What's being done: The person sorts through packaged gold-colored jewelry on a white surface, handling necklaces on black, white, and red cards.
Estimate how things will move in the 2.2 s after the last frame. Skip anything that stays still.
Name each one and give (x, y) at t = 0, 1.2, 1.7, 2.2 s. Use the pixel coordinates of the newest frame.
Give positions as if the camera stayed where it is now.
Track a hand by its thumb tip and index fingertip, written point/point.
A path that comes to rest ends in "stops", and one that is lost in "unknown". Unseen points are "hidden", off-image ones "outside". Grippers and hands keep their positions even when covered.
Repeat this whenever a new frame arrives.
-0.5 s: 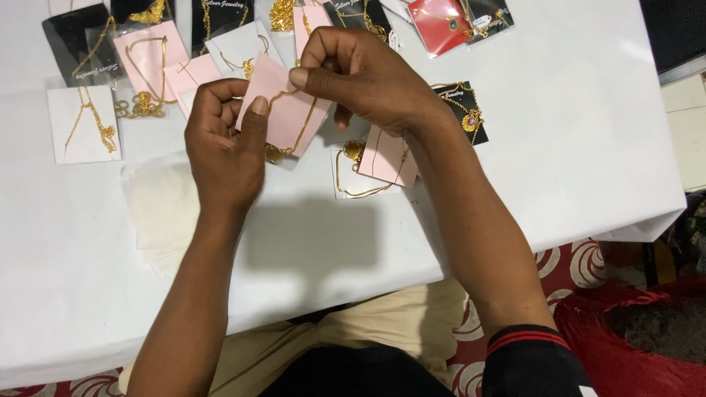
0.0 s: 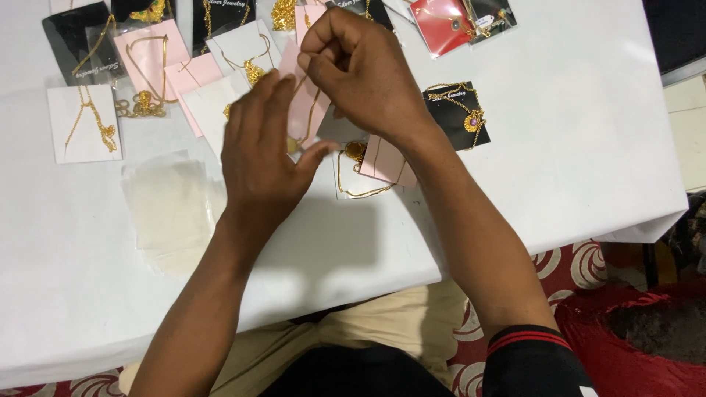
pink card with gold chain in clear sleeve: (307, 97) (299, 97) (305, 107) (306, 60)
left hand: (333, 139)/(286, 80) (278, 105)/(276, 106) (273, 100)/(277, 98) (281, 112)/(265, 99)
right hand: (307, 61)/(312, 63) (302, 69)/(303, 63) (329, 70)/(334, 78) (338, 20)/(346, 37)

